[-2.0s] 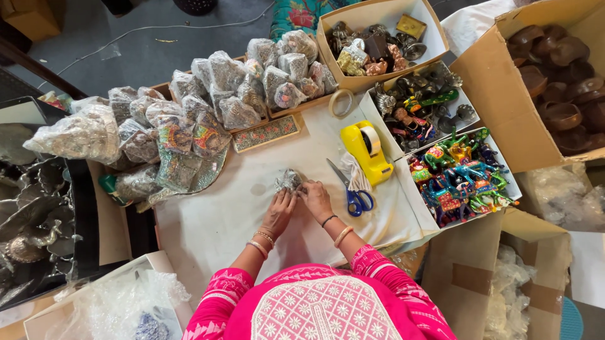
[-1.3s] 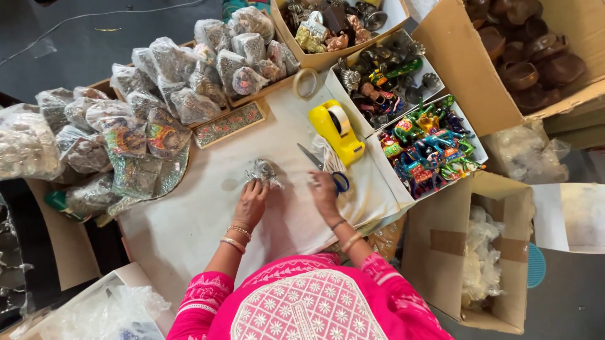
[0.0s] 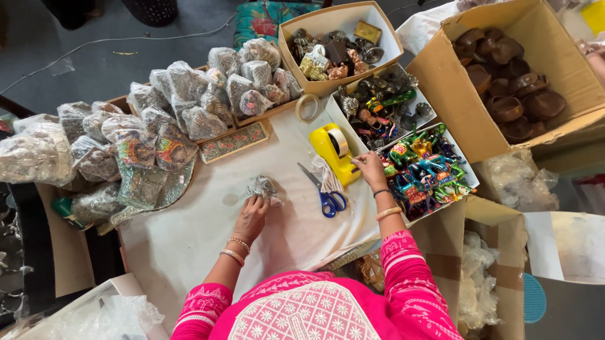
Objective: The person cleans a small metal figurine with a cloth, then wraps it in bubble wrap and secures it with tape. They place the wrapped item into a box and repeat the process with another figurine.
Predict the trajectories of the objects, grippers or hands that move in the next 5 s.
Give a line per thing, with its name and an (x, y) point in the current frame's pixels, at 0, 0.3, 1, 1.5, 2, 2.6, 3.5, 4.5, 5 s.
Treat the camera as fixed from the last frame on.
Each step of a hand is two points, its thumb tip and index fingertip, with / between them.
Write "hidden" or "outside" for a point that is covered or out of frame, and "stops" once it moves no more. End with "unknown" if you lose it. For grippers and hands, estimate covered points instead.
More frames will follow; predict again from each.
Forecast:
right hand: (352, 161)/(355, 160) (356, 163)/(356, 162) (362, 168)/(366, 163) (359, 172)/(363, 171) (358, 173)/(361, 173) (345, 200)/(349, 198) (275, 196)/(279, 193) (273, 203)/(278, 198) (299, 212)/(295, 203)

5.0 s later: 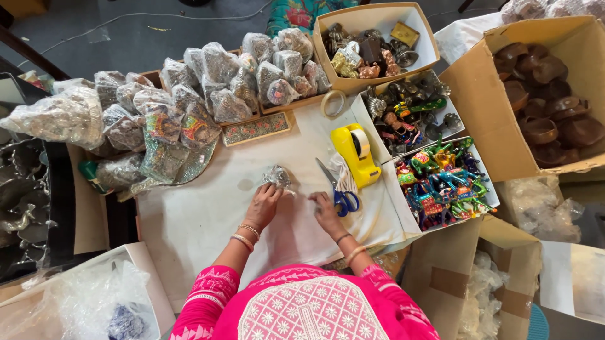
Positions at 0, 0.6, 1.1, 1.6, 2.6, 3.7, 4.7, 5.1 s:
left hand: (276, 198)/(282, 188) (271, 203)/(277, 186) (262, 199)/(264, 188) (268, 200)/(271, 188) stops
right hand: (313, 208)/(310, 198) (300, 199)/(295, 191) (279, 190)/(272, 183) (278, 188)/(277, 184) (274, 184)/(281, 177) (375, 177)/(378, 171) (371, 164)/(373, 164) (371, 174)/(376, 169)

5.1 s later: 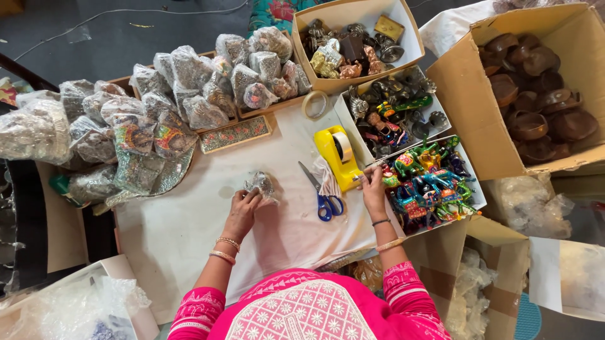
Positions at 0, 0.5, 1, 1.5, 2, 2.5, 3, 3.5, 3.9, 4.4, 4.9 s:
right hand: (361, 176)/(365, 171) (360, 181)/(366, 179) (362, 182)/(366, 181) (361, 183)/(361, 182) (360, 182)/(361, 182) (358, 181)/(359, 183) (359, 185)/(359, 186) (287, 204)/(290, 200) (263, 196)/(263, 192) (263, 196)/(260, 190) (268, 197)/(264, 190)

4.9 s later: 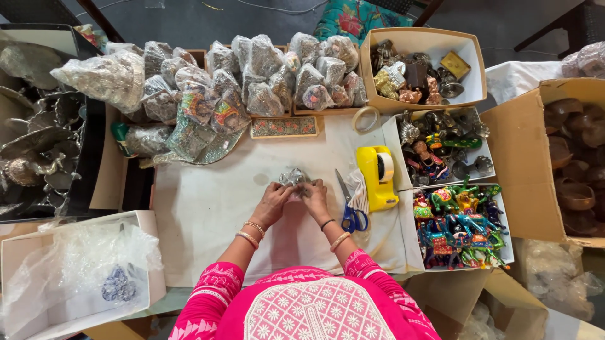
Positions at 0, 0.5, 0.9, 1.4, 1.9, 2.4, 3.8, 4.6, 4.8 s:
small bubble-wrapped metal figurine: (295, 179) (295, 180) (288, 180) (292, 192) (282, 196) (277, 197) (273, 175) (291, 134) (277, 134)
left hand: (283, 200)/(297, 185) (282, 200)/(293, 189) (277, 190)/(277, 177) (280, 192)/(280, 175) (281, 201)/(277, 187) (278, 206)/(274, 192) (275, 183)/(269, 168) (293, 144)/(286, 127) (280, 144)/(270, 126)
right hand: (299, 193)/(297, 186) (312, 196)/(308, 185) (294, 200)/(286, 185) (301, 192)/(294, 183) (298, 193)/(288, 190) (291, 189)/(285, 183) (317, 200)/(318, 185) stops

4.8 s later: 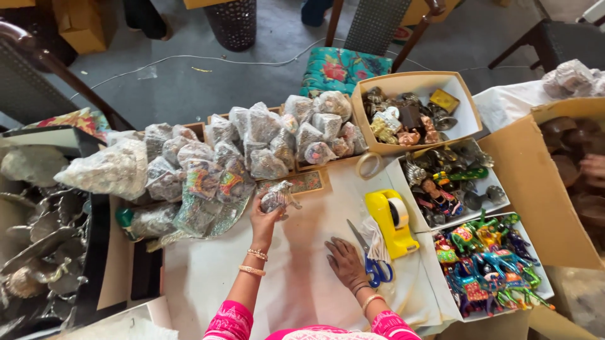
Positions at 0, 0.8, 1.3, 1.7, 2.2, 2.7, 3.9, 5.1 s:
small bubble-wrapped metal figurine: (277, 196) (280, 186) (338, 168) (352, 164) (340, 172) stops
left hand: (282, 206)/(270, 190) (286, 196)/(275, 180) (342, 176)/(334, 163) (349, 171)/(343, 158) (337, 178)/(334, 160) (308, 275)/(299, 248) (300, 278)/(294, 262) (308, 300)/(309, 281)
right hand: (329, 257)/(327, 242) (329, 256)/(327, 242) (329, 257)/(327, 241) (328, 257)/(326, 241) (328, 258)/(326, 242) (328, 251)/(330, 233) (366, 242)/(361, 244) (434, 266)/(433, 262)

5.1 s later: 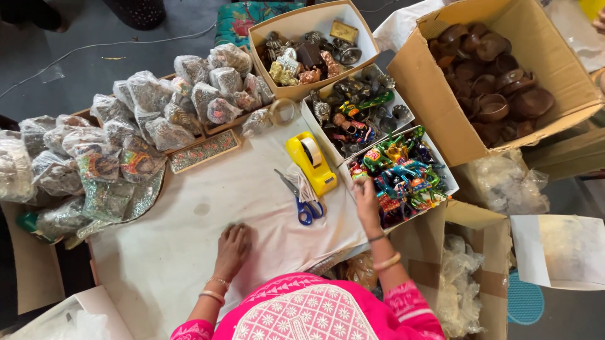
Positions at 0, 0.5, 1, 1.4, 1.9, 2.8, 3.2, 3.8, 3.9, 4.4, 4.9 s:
clear bubble wrap sheet: (76, 329) (76, 329) (76, 329) (76, 329) (76, 329) (76, 329) outside (84, 324) (87, 321) (76, 333) outside
left hand: (249, 244)/(247, 228) (249, 247)/(247, 229) (248, 247)/(247, 230) (249, 247)/(246, 230) (246, 250)/(243, 233) outside (95, 336)/(69, 333) (132, 325)/(120, 316) outside/(92, 339) (84, 335)/(81, 338) outside
right hand: (356, 185)/(356, 182) (347, 163)/(350, 160) (355, 159)/(354, 145) (351, 162)/(346, 155) (347, 164)/(343, 157) (293, 229)/(282, 222) (297, 221)/(289, 215) (204, 252)/(194, 249) (176, 272)/(163, 269) (135, 325)/(109, 325) (135, 328)/(112, 324)

